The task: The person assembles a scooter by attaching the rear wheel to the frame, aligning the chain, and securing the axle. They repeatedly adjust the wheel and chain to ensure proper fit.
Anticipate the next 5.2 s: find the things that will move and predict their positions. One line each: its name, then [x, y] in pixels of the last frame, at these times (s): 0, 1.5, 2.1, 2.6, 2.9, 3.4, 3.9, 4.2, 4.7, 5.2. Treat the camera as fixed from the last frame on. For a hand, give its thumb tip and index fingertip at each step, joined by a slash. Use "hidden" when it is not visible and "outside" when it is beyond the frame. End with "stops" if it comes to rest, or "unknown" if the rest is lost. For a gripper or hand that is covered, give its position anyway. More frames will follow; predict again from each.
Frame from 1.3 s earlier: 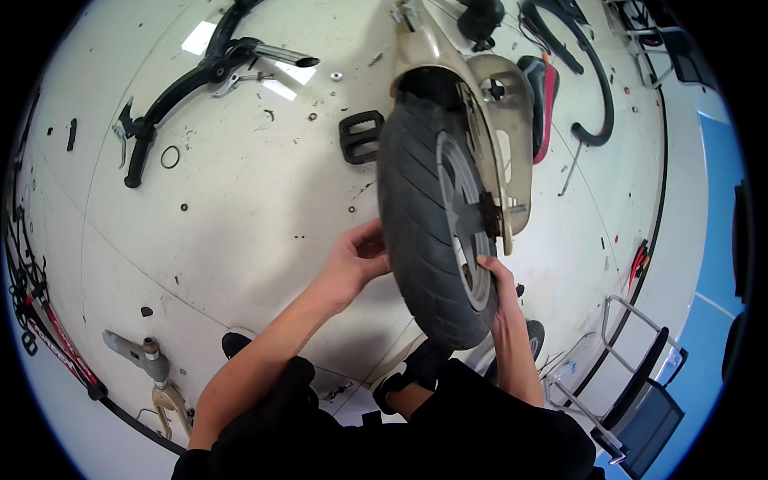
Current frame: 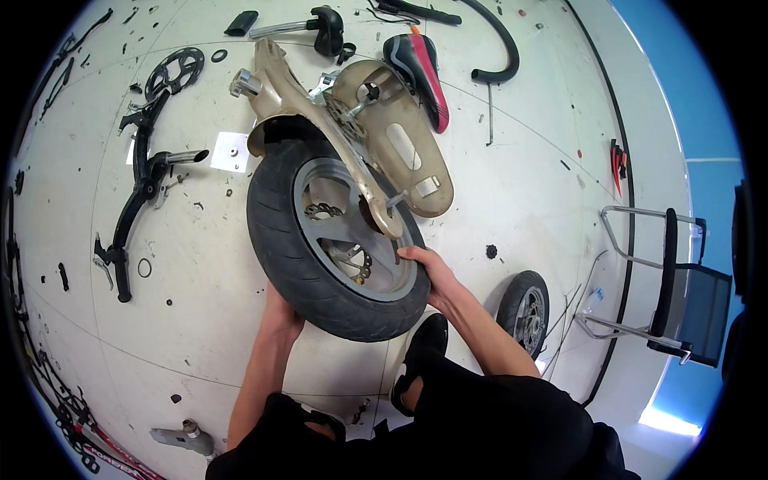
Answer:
black tyre wheel with grey rim and sprocket: [338, 240] [361, 210] [338, 218] [328, 227] [331, 229] [342, 221] [334, 218] [336, 219] [316, 226] [298, 221]
gold bike frame with crank, pedals and chain guard: [306, 120] [285, 103] [276, 112] [276, 110] [274, 108] [273, 113] [267, 116] [270, 114] [268, 115] [274, 109]
left hand: [286, 261]/[301, 252] [341, 265]/[337, 236] [344, 266]/[342, 235] [344, 267]/[340, 239] [341, 269]/[337, 240] [340, 268]/[334, 239] [340, 268]/[328, 232] [341, 269]/[326, 233] [331, 268]/[328, 238] [304, 227]/[329, 220]
right hand: [402, 250]/[390, 252] [380, 304]/[387, 249] [362, 298]/[364, 254] [347, 309]/[354, 257] [349, 317]/[359, 270] [363, 301]/[369, 264] [355, 288]/[361, 254] [355, 289]/[361, 257] [331, 302]/[342, 252] [309, 296]/[332, 232]

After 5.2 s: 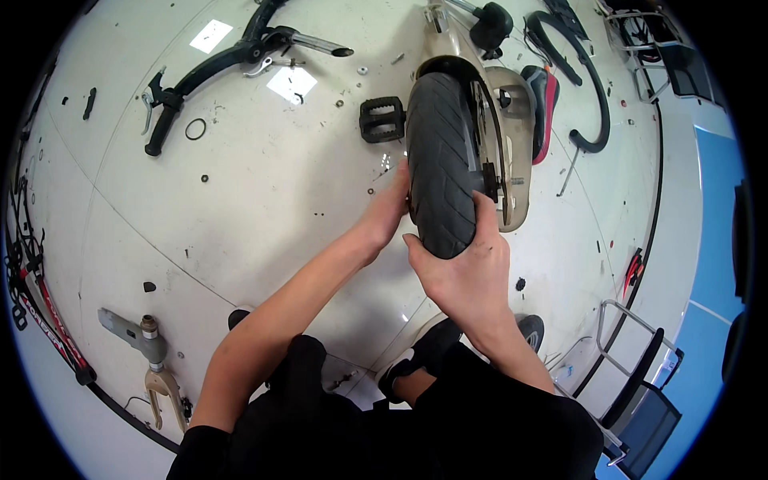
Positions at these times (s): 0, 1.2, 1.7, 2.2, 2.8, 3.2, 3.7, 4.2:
black tyre wheel with grey rim and sprocket: [444, 168] [474, 186] [484, 192] [485, 191] [494, 187] [481, 190] [478, 198] [485, 212]
gold bike frame with crank, pedals and chain guard: [454, 62] [448, 69] [452, 72] [454, 68] [457, 66] [462, 74] [469, 87] [445, 89]
left hand: [421, 176]/[434, 184] [449, 198]/[435, 208] [450, 200]/[431, 208] [446, 179]/[426, 207] [445, 170]/[430, 216] [437, 181]/[423, 221] [403, 200]/[412, 192] [378, 192]/[383, 186]
right hand: [416, 242]/[464, 196] [458, 223]/[480, 197] [477, 221]/[495, 200] [467, 233]/[493, 206] [476, 232]/[501, 205] [453, 239]/[492, 202] [430, 252]/[472, 217] [422, 274]/[462, 199]

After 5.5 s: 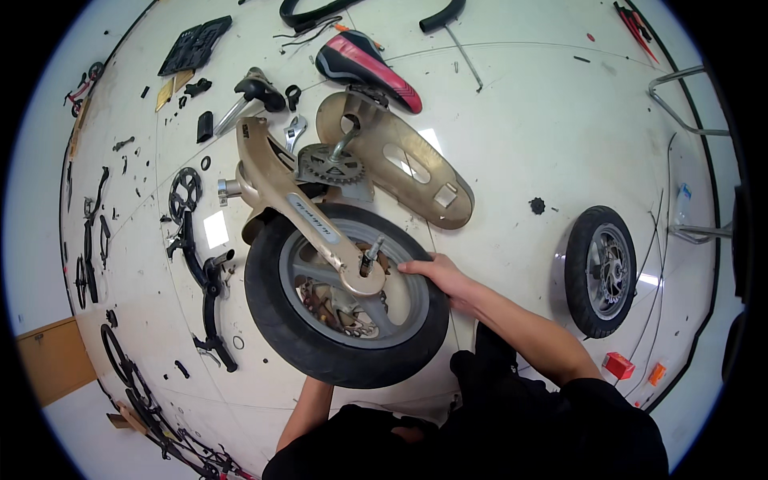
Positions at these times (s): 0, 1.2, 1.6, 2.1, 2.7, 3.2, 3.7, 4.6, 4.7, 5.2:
black tyre wheel with grey rim and sprocket: [348, 295] [333, 311] [317, 323] [304, 335] [299, 326] [313, 328] [334, 329] [403, 238] [410, 236] [445, 246]
gold bike frame with crank, pedals and chain guard: [282, 190] [282, 201] [279, 212] [271, 215] [273, 216] [274, 219] [274, 227] [261, 188] [276, 189] [352, 186]
left hand: [341, 304]/[342, 290] [279, 339]/[232, 289] [269, 351]/[231, 293] [259, 359]/[250, 314] [252, 350]/[246, 320] [269, 355]/[271, 332] [306, 331]/[305, 319] [234, 137]/[235, 131] [255, 134]/[250, 153] [272, 142]/[271, 152]
right hand: [402, 265]/[403, 266] [393, 285]/[392, 283] [390, 261]/[399, 238] [263, 239]/[275, 204] [254, 235]/[273, 191] [299, 227]/[312, 205] [395, 404]/[367, 356] [476, 330]/[439, 234] [495, 329]/[455, 242] [519, 332]/[488, 264]

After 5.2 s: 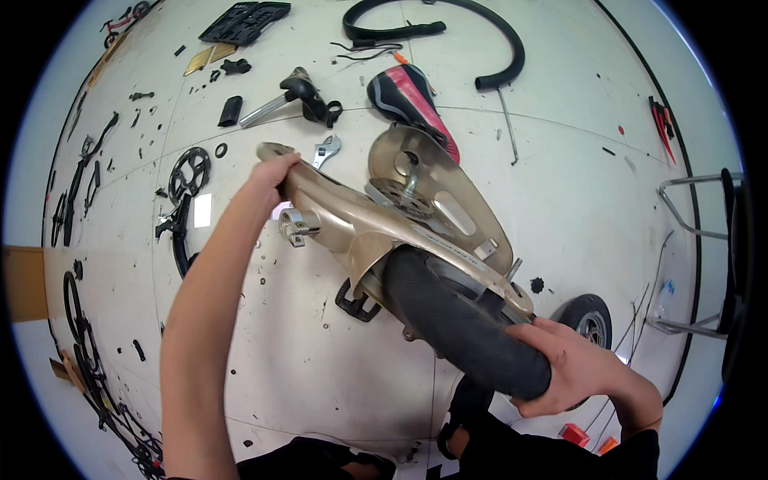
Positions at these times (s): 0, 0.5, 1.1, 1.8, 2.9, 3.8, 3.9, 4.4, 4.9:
black tyre wheel with grey rim and sprocket: [466, 318] [420, 302] [389, 336] [370, 354] [363, 330] [349, 347] [349, 336] [353, 345] [353, 345]
gold bike frame with crank, pedals and chain guard: [366, 222] [282, 271] [254, 352] [251, 361] [254, 364] [245, 367] [245, 365] [260, 370] [237, 355]
left hand: [298, 154]/[292, 162] [176, 239]/[182, 227] [178, 356]/[178, 340] [193, 380]/[201, 371] [350, 390]/[339, 372] [330, 397]/[317, 380] [331, 395]/[317, 378] [263, 367]/[262, 351] [285, 269]/[272, 275]
right hand: [515, 405]/[501, 343] [451, 382]/[436, 358] [444, 399]/[431, 389] [393, 344]/[416, 309] [380, 313]/[392, 273] [384, 321]/[372, 284] [391, 272]/[380, 276] [370, 324]/[366, 292] [368, 333]/[365, 293]

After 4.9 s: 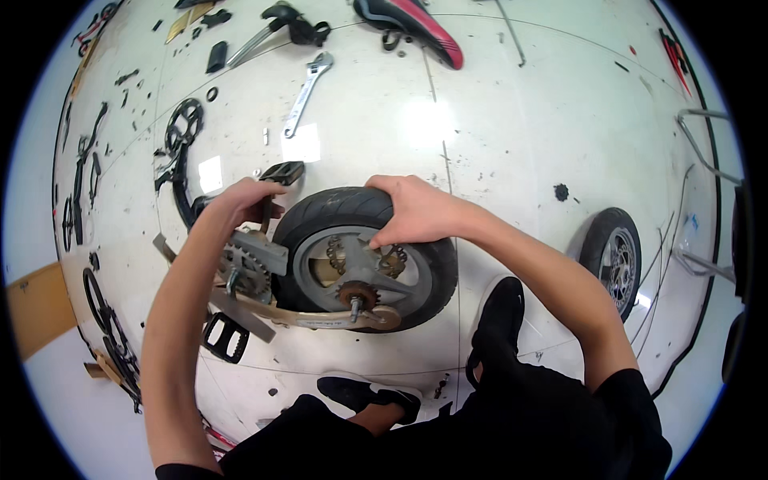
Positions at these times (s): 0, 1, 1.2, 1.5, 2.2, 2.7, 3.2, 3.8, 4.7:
black tyre wheel with grey rim and sprocket: [364, 259] [361, 259] [352, 241] [318, 169] [365, 146] [381, 131] [389, 143] [415, 175] [423, 215]
gold bike frame with crank, pedals and chain guard: [246, 294] [241, 201] [233, 195] [215, 193] [256, 164] [249, 149] [272, 140] [277, 154] [290, 185]
left hand: [289, 193]/[276, 202] [164, 226]/[166, 219] [158, 200]/[163, 192] [166, 110]/[173, 112] [222, 48]/[224, 61] [325, 229]/[324, 226] [313, 197]/[315, 195] [324, 189]/[332, 199] [378, 284]/[368, 264]
right hand: [378, 243]/[373, 201] [384, 303]/[354, 270] [385, 286]/[341, 238] [376, 193]/[359, 140] [402, 123]/[395, 57] [421, 96]/[420, 43] [431, 101]/[427, 85] [484, 142]/[476, 137] [502, 205]/[497, 184]

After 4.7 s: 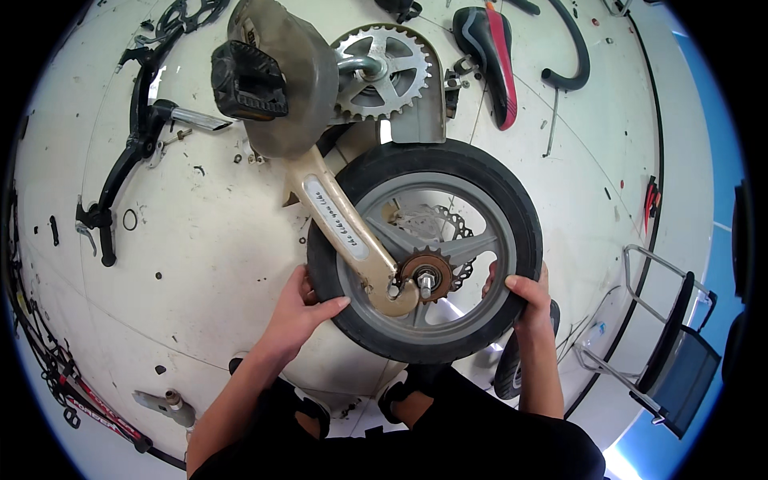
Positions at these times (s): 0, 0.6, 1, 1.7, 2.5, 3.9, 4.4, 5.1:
black tyre wheel with grey rim and sprocket: [425, 252] [412, 250] [405, 249] [415, 259] [421, 267] [404, 256] [389, 257] [384, 261]
gold bike frame with crank, pedals and chain guard: [306, 150] [308, 160] [308, 158] [323, 175] [314, 167] [347, 114] stops
left hand: [345, 302]/[330, 271] [349, 315]/[337, 286] [344, 313]/[328, 292] [368, 322]/[369, 307] [363, 334]/[368, 301] [254, 270]/[248, 259] outside [457, 118]/[448, 104]
right hand: [511, 280]/[500, 254] [492, 252]/[485, 218] [480, 253]/[472, 215] [477, 242]/[468, 205] [480, 234]/[473, 203] [466, 226]/[430, 229] [487, 230]/[467, 235] [428, 327]/[438, 270]

